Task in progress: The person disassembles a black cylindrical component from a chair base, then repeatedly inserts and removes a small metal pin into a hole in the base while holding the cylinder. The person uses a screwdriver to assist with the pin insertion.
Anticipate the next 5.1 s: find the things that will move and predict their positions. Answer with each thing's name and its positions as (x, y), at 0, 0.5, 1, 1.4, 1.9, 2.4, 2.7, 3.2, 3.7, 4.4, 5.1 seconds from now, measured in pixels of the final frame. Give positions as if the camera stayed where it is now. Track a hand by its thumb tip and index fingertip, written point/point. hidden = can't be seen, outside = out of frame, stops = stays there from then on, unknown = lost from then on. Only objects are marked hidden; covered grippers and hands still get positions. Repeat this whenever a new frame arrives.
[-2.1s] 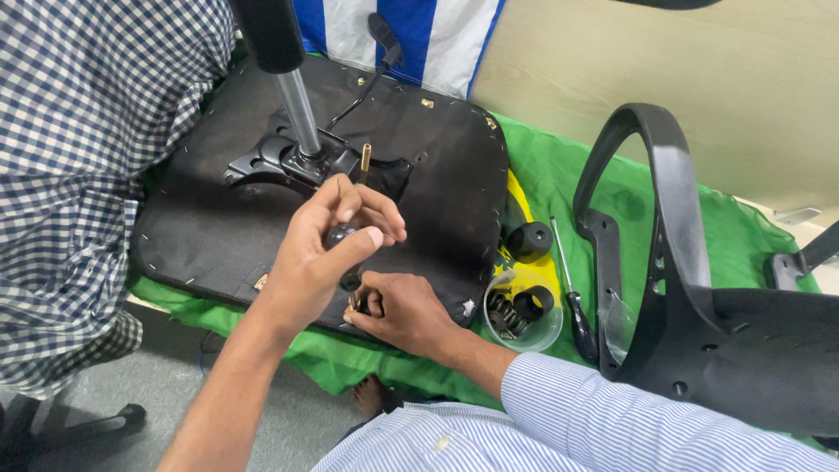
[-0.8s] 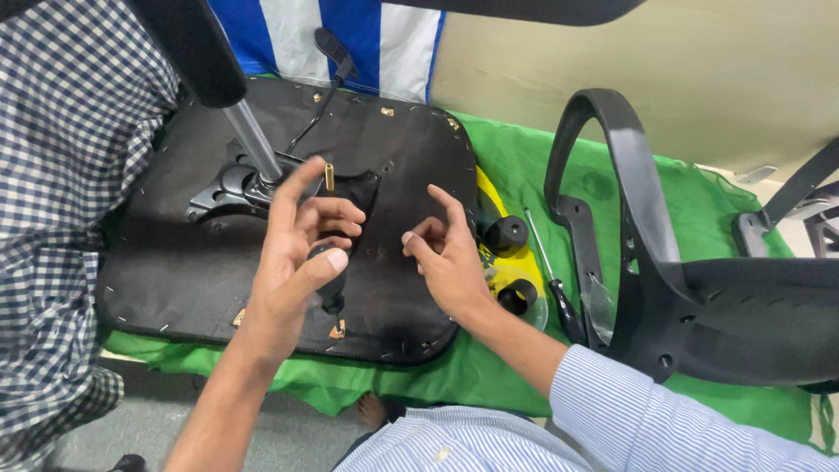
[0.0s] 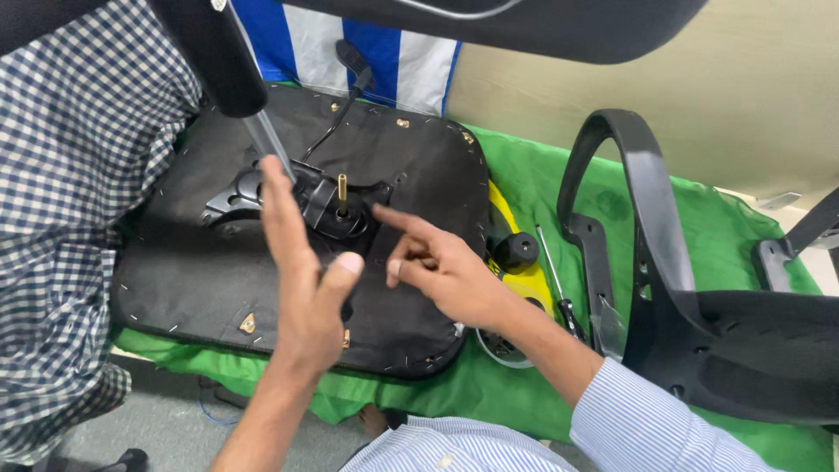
black-handled screwdriver: (343, 307) (342, 269) (339, 296) (327, 276) (331, 287) (324, 281) (321, 285) (327, 294) (305, 293) (327, 291) (329, 276)
left hand: (358, 258)/(272, 167) (361, 242)/(375, 252) (339, 263)/(356, 262) (354, 238)/(341, 237) (341, 253)/(338, 237) (306, 246)/(337, 221) (339, 248)/(318, 229) (315, 262)/(341, 252) (325, 240)/(325, 241) (351, 248)/(334, 243) (361, 237)/(336, 214)
right hand: (394, 259)/(389, 193) (359, 344)/(356, 309) (340, 344)/(357, 330) (337, 343)/(349, 325) (342, 339)/(339, 326) (342, 340)/(343, 328) (341, 345)/(344, 328) (343, 343)/(341, 331) (337, 341)/(347, 329) (371, 298)/(362, 276) (333, 342)/(339, 324)

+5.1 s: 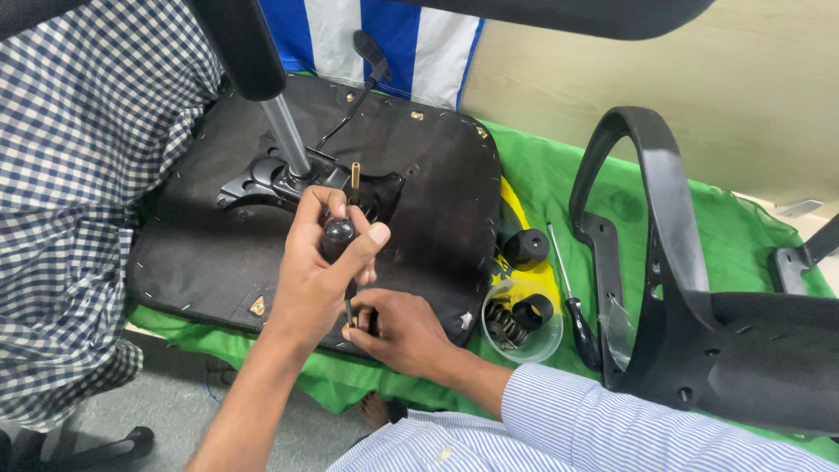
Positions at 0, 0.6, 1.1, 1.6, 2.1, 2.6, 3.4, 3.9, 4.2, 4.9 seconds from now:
black-handled screwdriver: (343, 269) (339, 274) (347, 279) (338, 276) (327, 288) (346, 290) (335, 296) (339, 294) (349, 288) (342, 285)
left hand: (377, 231)/(353, 208) (378, 235)/(356, 218) (378, 245)/(361, 231) (331, 236)/(372, 235) (347, 263)/(334, 247) (387, 284)/(363, 266) (341, 278)/(348, 274) (366, 272)/(353, 264) (372, 241)/(386, 266) (370, 279)/(350, 254)
right hand: (345, 336)/(351, 318) (344, 341)/(356, 327) (344, 348)/(351, 321) (345, 336)/(350, 325) (340, 338)/(361, 325) (348, 338)/(378, 337) (349, 337)/(345, 327) (344, 342)/(365, 335) stops

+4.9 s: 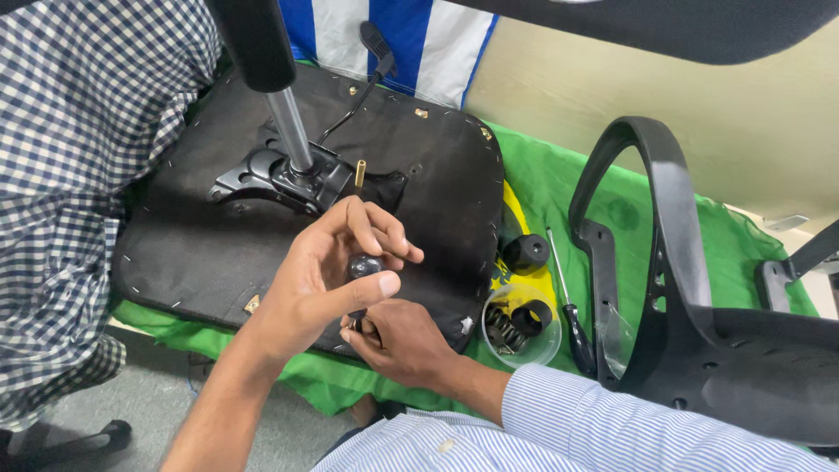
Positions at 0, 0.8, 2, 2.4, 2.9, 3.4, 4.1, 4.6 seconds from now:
black-handled screwdriver: (361, 286) (355, 290) (352, 275) (359, 287) (351, 283) (345, 292) (343, 281) (358, 266)
left hand: (389, 281)/(369, 254) (384, 271)/(375, 254) (382, 242)/(380, 233) (383, 267)/(378, 238) (357, 243)/(390, 229) (370, 268)/(358, 247) (327, 235)/(384, 229) (400, 251)/(365, 215)
right hand: (346, 336)/(370, 336) (345, 338)/(359, 323) (342, 341)/(367, 323) (346, 338)/(352, 323) (343, 334)/(358, 324) (346, 336)/(352, 323) (348, 335)/(348, 325) (350, 334)/(344, 325)

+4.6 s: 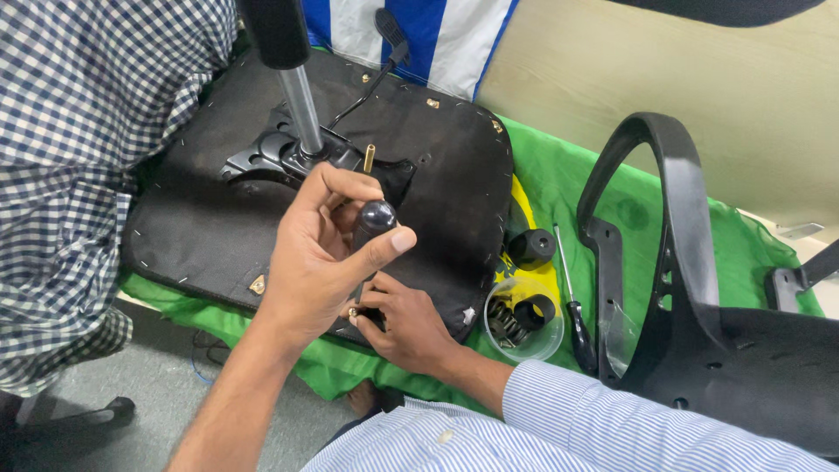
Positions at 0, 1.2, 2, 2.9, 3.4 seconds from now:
black-handled screwdriver: (367, 252) (295, 313) (308, 307) (355, 315) (409, 290)
small metal bolt: (354, 311) (354, 320) (357, 306) (548, 281) hidden
left hand: (410, 238)/(376, 201) (349, 325)/(347, 294) (353, 316)/(346, 294) (386, 248)/(381, 257) (415, 221)/(424, 221)
right hand: (356, 322)/(349, 313) (357, 330)/(357, 313) (364, 315)/(357, 302) (530, 280)/(523, 272) (464, 298)/(469, 268)

